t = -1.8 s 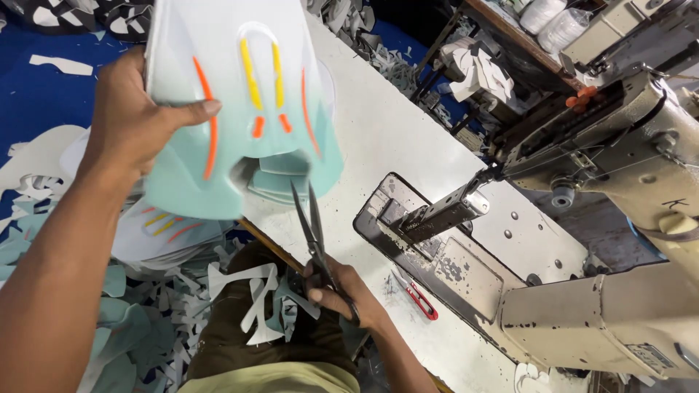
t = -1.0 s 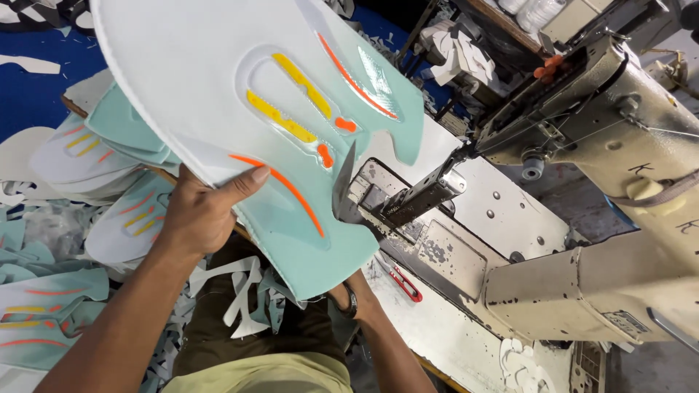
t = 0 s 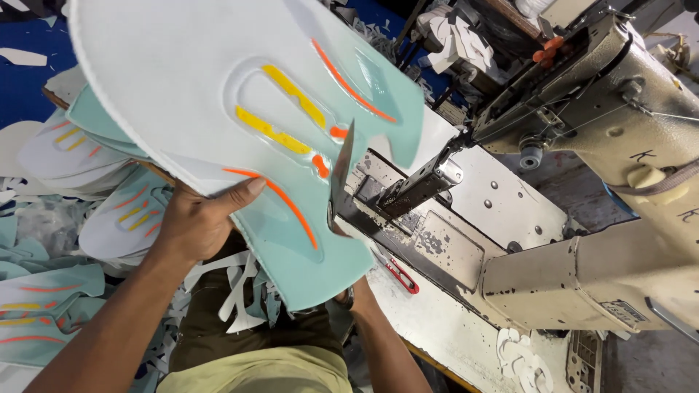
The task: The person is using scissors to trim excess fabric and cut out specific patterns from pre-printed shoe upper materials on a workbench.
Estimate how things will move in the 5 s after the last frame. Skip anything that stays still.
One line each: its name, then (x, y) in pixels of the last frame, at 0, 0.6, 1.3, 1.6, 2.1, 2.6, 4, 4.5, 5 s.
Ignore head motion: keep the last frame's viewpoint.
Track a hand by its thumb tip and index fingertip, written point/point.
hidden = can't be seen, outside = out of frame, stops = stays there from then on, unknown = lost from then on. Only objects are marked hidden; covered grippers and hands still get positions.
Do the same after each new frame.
large black-handled scissors: (336, 202) (338, 234) (336, 236) (329, 240) (337, 246) (338, 247) (337, 224) (333, 204) (329, 196)
white and mint shoe upper: (262, 120) (280, 134) (309, 146) (302, 152) (316, 164) (318, 174) (311, 203) (307, 199) (303, 208)
left hand: (254, 184)/(253, 161) (252, 183)/(255, 159) (267, 172)/(274, 141) (263, 168)/(269, 138) (277, 172)/(282, 131) (280, 183)/(291, 150) (287, 189)/(294, 169) (289, 189)/(299, 167) (286, 191)/(288, 156)
right hand: (325, 261)/(323, 250) (326, 268)/(327, 265) (328, 282)/(318, 265) (315, 280)/(317, 278) (329, 292)/(321, 281) (322, 286)/(321, 282) (318, 277)/(311, 246) (313, 265)/(312, 233) (328, 248)/(317, 262)

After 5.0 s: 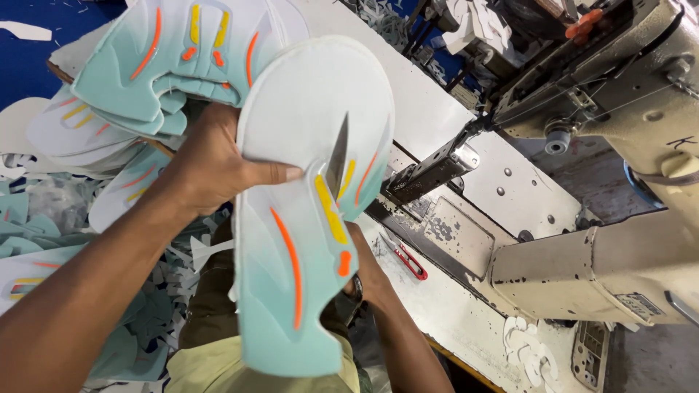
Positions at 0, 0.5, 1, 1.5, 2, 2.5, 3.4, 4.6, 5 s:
large black-handled scissors: (335, 180) (329, 170) (325, 160) (335, 162) (322, 180) (339, 194) (323, 189) (331, 166) (337, 176)
white and mint shoe upper: (311, 191) (313, 193) (313, 192) (317, 190) (313, 198) (333, 190) (324, 175) (299, 161) (295, 166)
left hand: (294, 173)/(296, 136) (285, 179)/(287, 147) (278, 194)/(263, 151) (267, 194)/(262, 172) (248, 206)/(248, 177) (270, 187)/(265, 162) (271, 190)/(266, 162) (282, 173)/(272, 144) (284, 160)/(267, 133)
right hand: (334, 233)/(322, 246) (323, 236)/(314, 227) (305, 231)/(295, 229) (293, 246)/(284, 255) (314, 261)/(310, 261) (322, 274)/(324, 249) (313, 271)/(315, 246) (317, 267)/(320, 232) (326, 255)/(326, 229)

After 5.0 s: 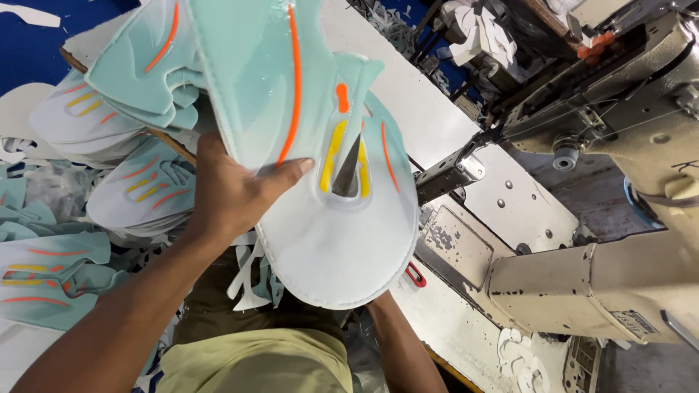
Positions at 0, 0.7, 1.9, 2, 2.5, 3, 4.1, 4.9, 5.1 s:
large black-handled scissors: (345, 180) (344, 174) (344, 181) (344, 181) (344, 188) (342, 195) (340, 228) (325, 206) (352, 196)
white and mint shoe upper: (317, 169) (324, 167) (320, 196) (320, 196) (323, 204) (307, 211) (27, 243) (40, 239) (44, 238)
white and mint shoe upper: (147, 55) (147, 55) (147, 55) (147, 55) (147, 55) (147, 55) (147, 55) (296, 56) (278, 71)
left hand: (306, 163)/(291, 135) (313, 174)/(299, 149) (308, 212)/(295, 171) (308, 213)/(295, 172) (302, 219)/(292, 167) (272, 209)/(278, 142) (91, 87)/(67, 61) (230, 98)/(225, 57) (241, 150)/(251, 115)
right hand: (331, 258)/(331, 232) (351, 243)/(347, 220) (369, 238)/(354, 213) (371, 239)/(355, 213) (375, 245)/(360, 218) (359, 248)/(356, 221) (327, 261)/(330, 262) (307, 247)/(307, 239) (334, 232)/(333, 220)

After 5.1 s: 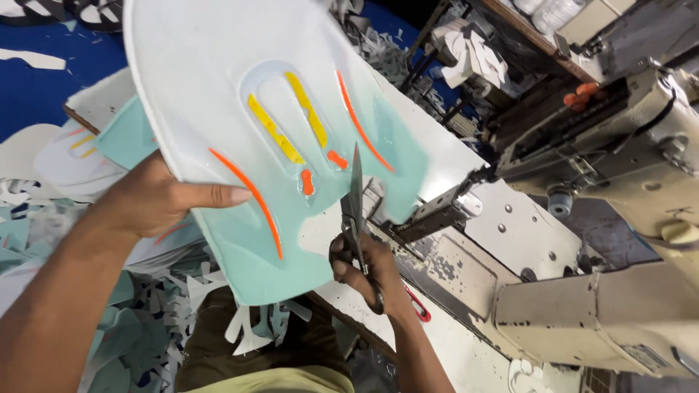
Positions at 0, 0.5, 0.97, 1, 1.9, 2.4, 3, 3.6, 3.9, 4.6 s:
large black-handled scissors: (353, 229) (359, 219) (360, 217) (362, 218) (354, 255) (350, 262) (347, 263) (348, 266) (351, 262) (341, 257)
white and mint shoe upper: (46, 298) (58, 307) stops
white and mint shoe upper: (273, 131) (288, 133) (284, 149) (286, 152) (307, 172) (328, 179) (335, 182) (335, 200) (334, 210) (319, 220)
left hand: (240, 196)/(249, 160) (282, 205)/(284, 175) (287, 220)/(290, 193) (287, 221)/(290, 194) (274, 227)/(284, 205) (287, 194)/(287, 152) (296, 190)/(296, 159) (294, 208)/(305, 164) (296, 219)/(308, 180) (299, 214)/(303, 172)
right hand: (336, 268)/(336, 253) (331, 296)/(334, 267) (333, 292)/(335, 274) (335, 291)/(334, 276) (333, 290)/(341, 280) (341, 313)/(329, 286) (328, 304)/(326, 297) (327, 305)/(326, 296) (328, 301)/(327, 291) (325, 309)/(319, 282)

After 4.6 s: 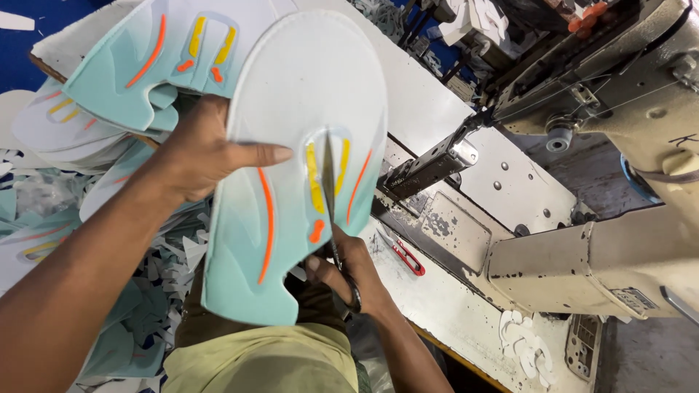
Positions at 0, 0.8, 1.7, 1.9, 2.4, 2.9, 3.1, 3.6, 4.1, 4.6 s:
large black-handled scissors: (331, 213) (342, 180) (326, 184) (332, 169) (327, 164) (327, 163) (326, 173) (319, 193) (316, 176) (320, 169)
white and mint shoe upper: (306, 169) (313, 191) (306, 198) (311, 193) (316, 191) (319, 180) (323, 187) (319, 180) (300, 153) (292, 156)
left hand: (287, 166)/(290, 125) (304, 175)/(310, 144) (293, 161)/(292, 119) (287, 164)/(283, 122) (263, 173)/(264, 146) (268, 193)/(265, 169) (254, 195)/(252, 161) (267, 200)/(268, 169) (279, 182)/(270, 134) (279, 180)/(258, 134)
right hand: (315, 263)/(308, 239) (319, 250)/(318, 226) (318, 245)/(318, 235) (315, 242)/(314, 233) (304, 247)/(301, 240) (300, 249)/(299, 260) (314, 258)/(314, 262) (332, 256)/(317, 248) (331, 256)/(317, 237) (313, 262)/(310, 234)

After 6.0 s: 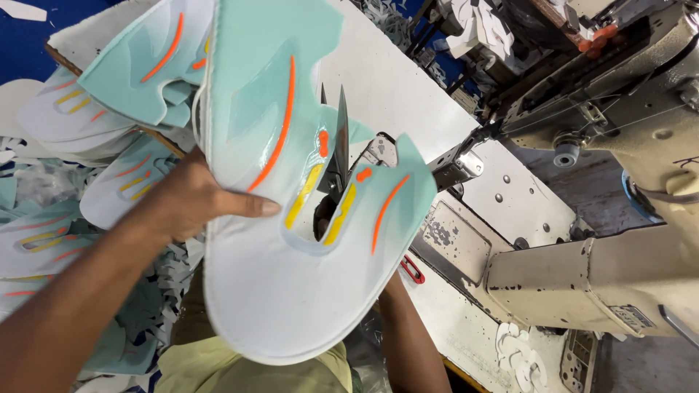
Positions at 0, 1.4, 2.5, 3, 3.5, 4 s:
large black-handled scissors: (336, 177) (313, 205) (346, 195) (356, 182) (355, 185) (350, 176)
white and mint shoe upper: (300, 191) outside (35, 218) stops
white and mint shoe upper: (158, 60) (158, 60) (277, 56) (296, 61) (285, 66) (282, 59)
left hand: (270, 211)/(273, 146) (87, 115)/(61, 90) (240, 127)/(248, 86) (284, 144)/(286, 120) (285, 151)/(288, 134) (278, 141)/(282, 130)
right hand: (352, 240)/(349, 220) (301, 239)/(303, 240) (324, 233)/(324, 208) (323, 256)/(325, 229) (337, 242)/(334, 232) (330, 210)/(325, 196)

